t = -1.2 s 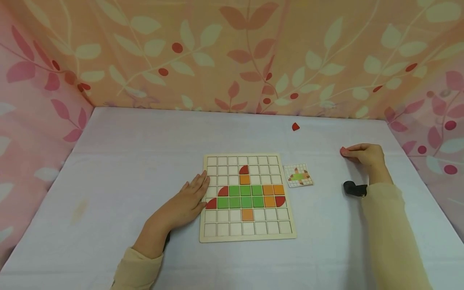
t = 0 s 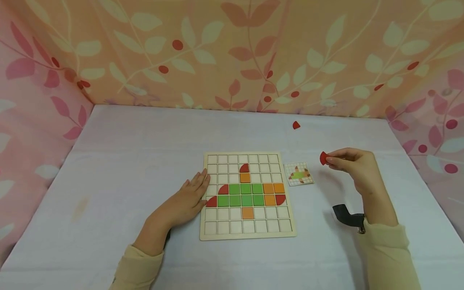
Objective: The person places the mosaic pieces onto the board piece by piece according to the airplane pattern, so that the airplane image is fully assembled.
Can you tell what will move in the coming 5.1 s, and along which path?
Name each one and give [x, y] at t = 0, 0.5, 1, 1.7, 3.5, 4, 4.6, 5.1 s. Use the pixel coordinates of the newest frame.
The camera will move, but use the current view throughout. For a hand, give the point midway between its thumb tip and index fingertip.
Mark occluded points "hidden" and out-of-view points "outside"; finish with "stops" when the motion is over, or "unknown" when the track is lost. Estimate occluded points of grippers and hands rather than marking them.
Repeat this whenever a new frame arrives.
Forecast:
red quarter-circle mosaic piece: [323, 158] [310, 166] [293, 177] [260, 209] [249, 226] stops
right hand: [327, 157] [314, 165] [296, 176] [264, 210] [251, 225] [252, 225] [252, 226] [273, 191]

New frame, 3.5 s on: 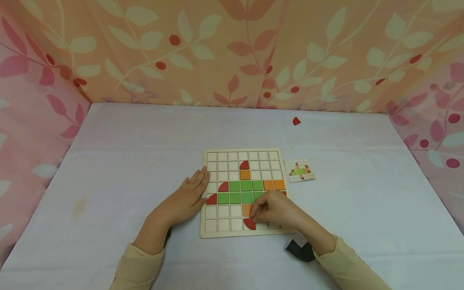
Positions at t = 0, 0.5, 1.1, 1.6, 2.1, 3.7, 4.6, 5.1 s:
red quarter-circle mosaic piece: [296, 121] [296, 121] [296, 121] [296, 121] [296, 121] [296, 123] [303, 125] [299, 133]
right hand: [252, 222] [252, 223] [253, 224] [274, 189] [301, 143] [297, 123] [301, 125] [302, 133]

